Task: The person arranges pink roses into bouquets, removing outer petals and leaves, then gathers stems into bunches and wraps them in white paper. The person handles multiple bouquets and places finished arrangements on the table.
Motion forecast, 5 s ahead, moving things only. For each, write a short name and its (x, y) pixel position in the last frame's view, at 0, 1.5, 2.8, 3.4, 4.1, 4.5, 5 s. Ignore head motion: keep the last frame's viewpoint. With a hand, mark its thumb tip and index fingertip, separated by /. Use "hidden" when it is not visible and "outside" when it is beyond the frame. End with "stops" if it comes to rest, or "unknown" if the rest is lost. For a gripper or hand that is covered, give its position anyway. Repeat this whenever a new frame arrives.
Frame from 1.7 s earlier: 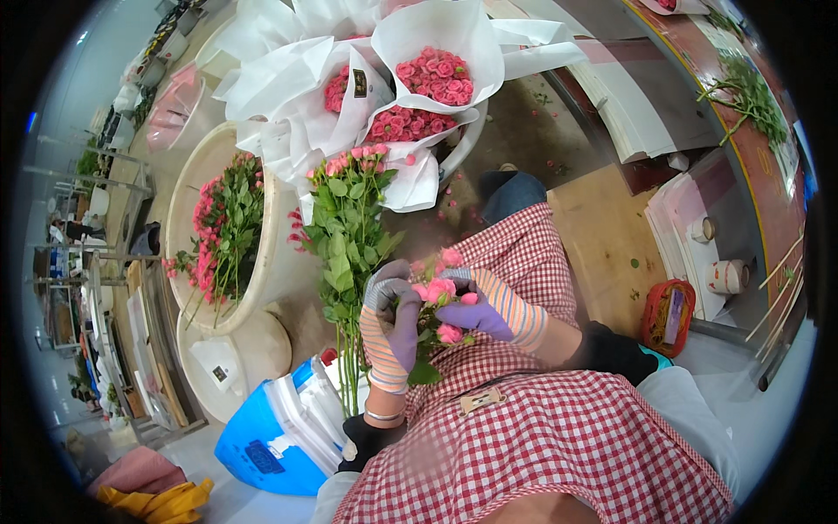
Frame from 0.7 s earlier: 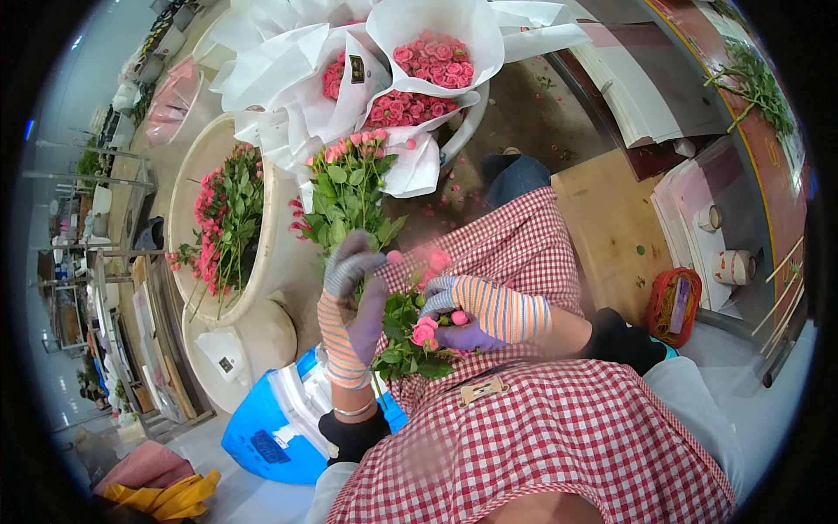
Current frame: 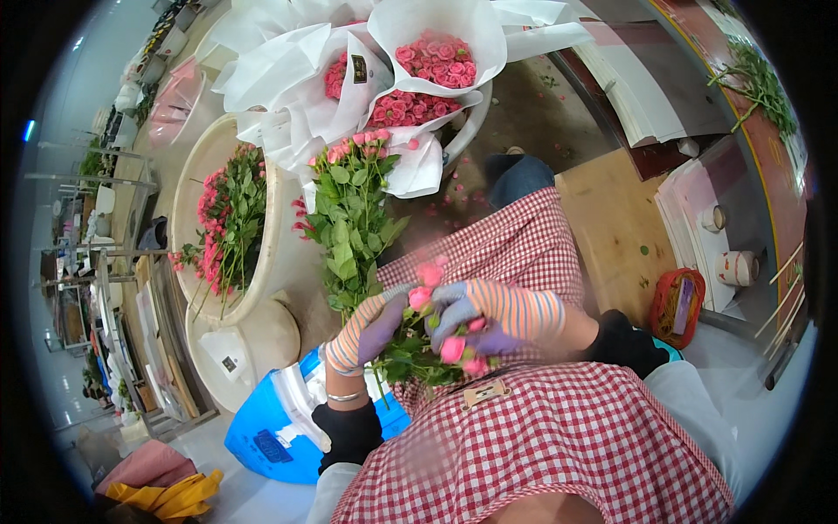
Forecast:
pink spray rose stem: (429, 334) (439, 279) (440, 287) (448, 289) (441, 282) (449, 286) (452, 289)
left hand: (402, 299)/(416, 284) (426, 287)/(421, 269) (417, 300)/(429, 299) (418, 326)/(420, 313) (430, 262)/(411, 225) (435, 300)/(420, 278) (418, 281)/(417, 274)
right hand: (462, 350)/(440, 340) (435, 293)/(428, 281) (439, 331)/(421, 320) (436, 337)/(434, 324) (446, 333)/(441, 305) (441, 315)/(430, 275) (449, 316)/(440, 293)

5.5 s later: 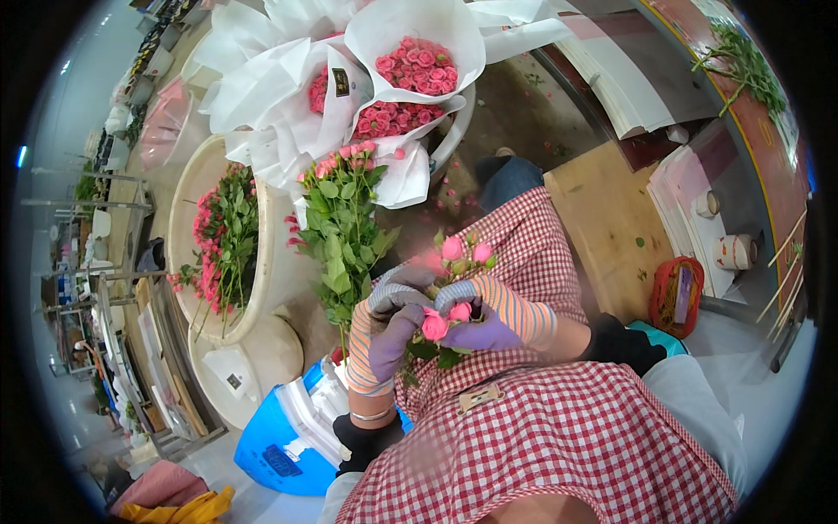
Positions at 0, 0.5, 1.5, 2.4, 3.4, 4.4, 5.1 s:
pink spray rose stem: (445, 304) (451, 300) (425, 297) (425, 284) (445, 285) (445, 315) (456, 304)
left hand: (418, 312)/(427, 304) (427, 327)/(425, 312) (401, 286)/(387, 250) (425, 295)/(408, 268) (414, 301)/(403, 280) (411, 309)/(422, 312) (433, 308)/(447, 284)
right hand: (441, 344)/(431, 326) (432, 319)/(428, 311) (425, 306)/(419, 294) (431, 302)/(405, 284) (450, 298)/(445, 260) (467, 338)/(440, 330) (519, 295)/(480, 314)

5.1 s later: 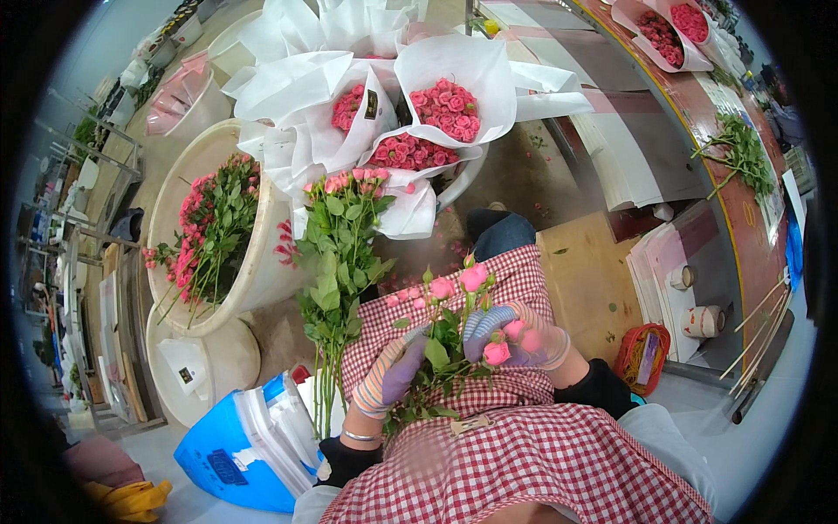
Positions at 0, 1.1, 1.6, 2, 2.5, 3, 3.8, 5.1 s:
pink spray rose stem: (452, 338) (464, 313) (468, 333) (465, 334) (471, 324) (475, 328) (482, 324) (401, 134)
left hand: (425, 339)/(440, 319) (412, 326)/(415, 304) (408, 317)/(422, 319) (413, 348)/(414, 342) (414, 344)/(415, 335) (419, 344)/(409, 333) (390, 319)/(385, 292) (351, 214)/(362, 219)
right hand: (520, 334)/(476, 349) (441, 325)/(433, 318) (431, 359)/(424, 353) (429, 354)/(429, 343) (430, 350)/(433, 338) (433, 338)/(437, 331) (452, 311)/(433, 312) (411, 332)/(398, 328)

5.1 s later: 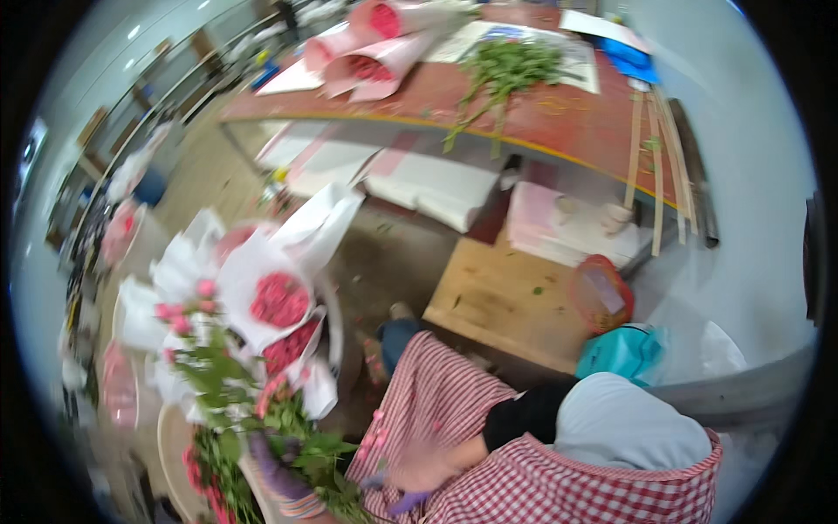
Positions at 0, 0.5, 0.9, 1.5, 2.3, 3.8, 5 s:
pink spray rose stem: (229, 386) (421, 38) (464, 97) stops
leafy bunch of pink roses: (308, 445) (308, 445) (308, 445) (290, 431) (373, 470) (294, 455) (361, 465)
left hand: (262, 430)/(273, 427) (262, 400)/(255, 382) (312, 477)/(303, 474) (312, 458)/(308, 453) (406, 510)/(414, 500) (319, 505)/(310, 490) outside/(396, 520)
right hand: (383, 463)/(375, 465) (420, 237)/(417, 231) (505, 215)/(496, 218) (380, 443)/(372, 441) (374, 468)/(352, 460) (368, 451)/(358, 448) (410, 481)/(392, 485)

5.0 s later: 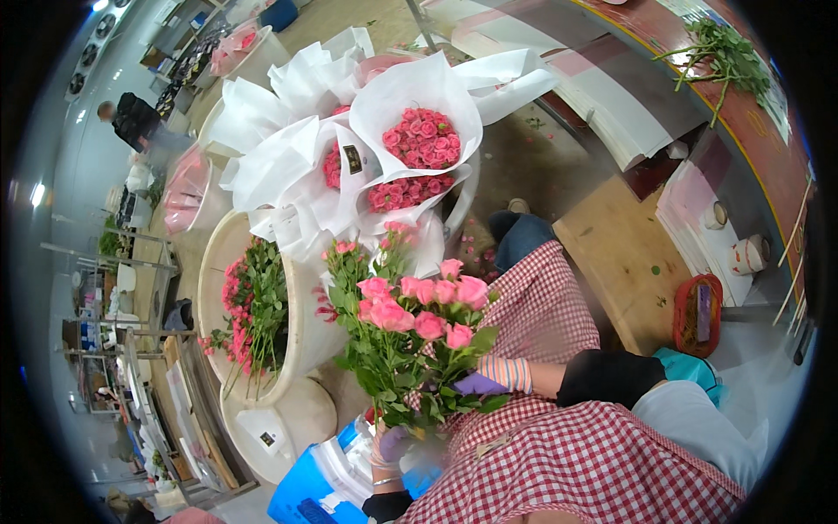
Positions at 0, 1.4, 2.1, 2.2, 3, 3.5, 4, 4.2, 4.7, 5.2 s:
leafy bunch of pink roses: (412, 354) (264, 298) stops
pink spray rose stem: hidden (398, 282) (446, 374) (448, 374) (436, 362) (451, 360) (447, 349) (449, 338) (446, 356) (451, 351)
left hand: (417, 434)/(415, 424) (404, 322)/(382, 307) (445, 410)/(451, 407) (447, 410)/(453, 412) (431, 402)/(430, 392) (442, 401)/(436, 393) (427, 381)/(411, 362) (448, 375)/(432, 353) (418, 356)/(421, 347) (417, 373)/(419, 366)
right hand: (459, 393)/(437, 388) (463, 360)/(457, 356) (461, 351)/(428, 325) (464, 350)/(433, 326) (476, 325)/(467, 297) (475, 357)/(460, 335) (464, 344)/(466, 330) (461, 355)/(462, 333) (454, 382)/(444, 372) (452, 363)/(453, 351)

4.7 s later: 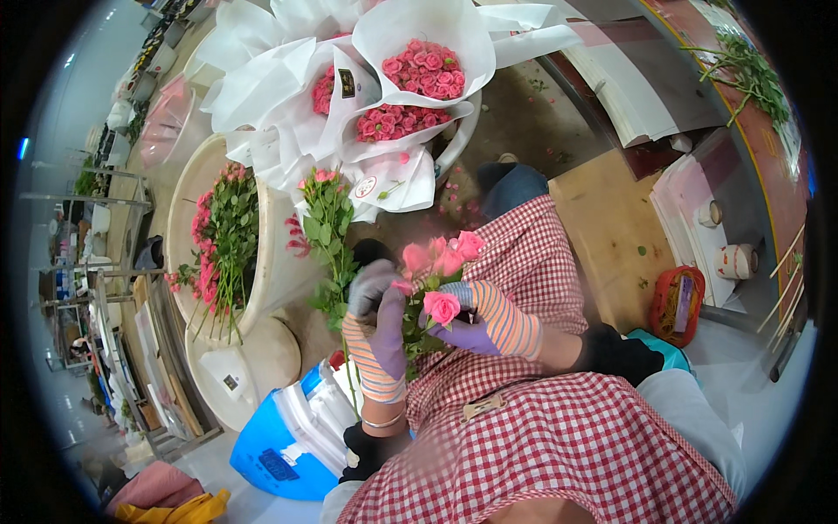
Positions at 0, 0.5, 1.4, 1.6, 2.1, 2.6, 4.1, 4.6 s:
pink spray rose stem: (429, 299) (435, 293) (447, 292) (436, 296) (431, 288) (436, 291) stops
left hand: (399, 295)/(404, 285) (397, 315)/(399, 307) (437, 311)/(419, 306) (383, 291)/(395, 281) (412, 291)/(406, 258) (437, 307)/(438, 274) (432, 318)/(414, 302) (424, 308)/(415, 290)
right hand: (436, 328)/(426, 316) (435, 307)/(438, 293) (436, 314)/(445, 304) (432, 331)/(441, 320) (438, 304)/(442, 276) (442, 317)/(428, 297) (442, 311)/(446, 291) (441, 316)/(439, 295)

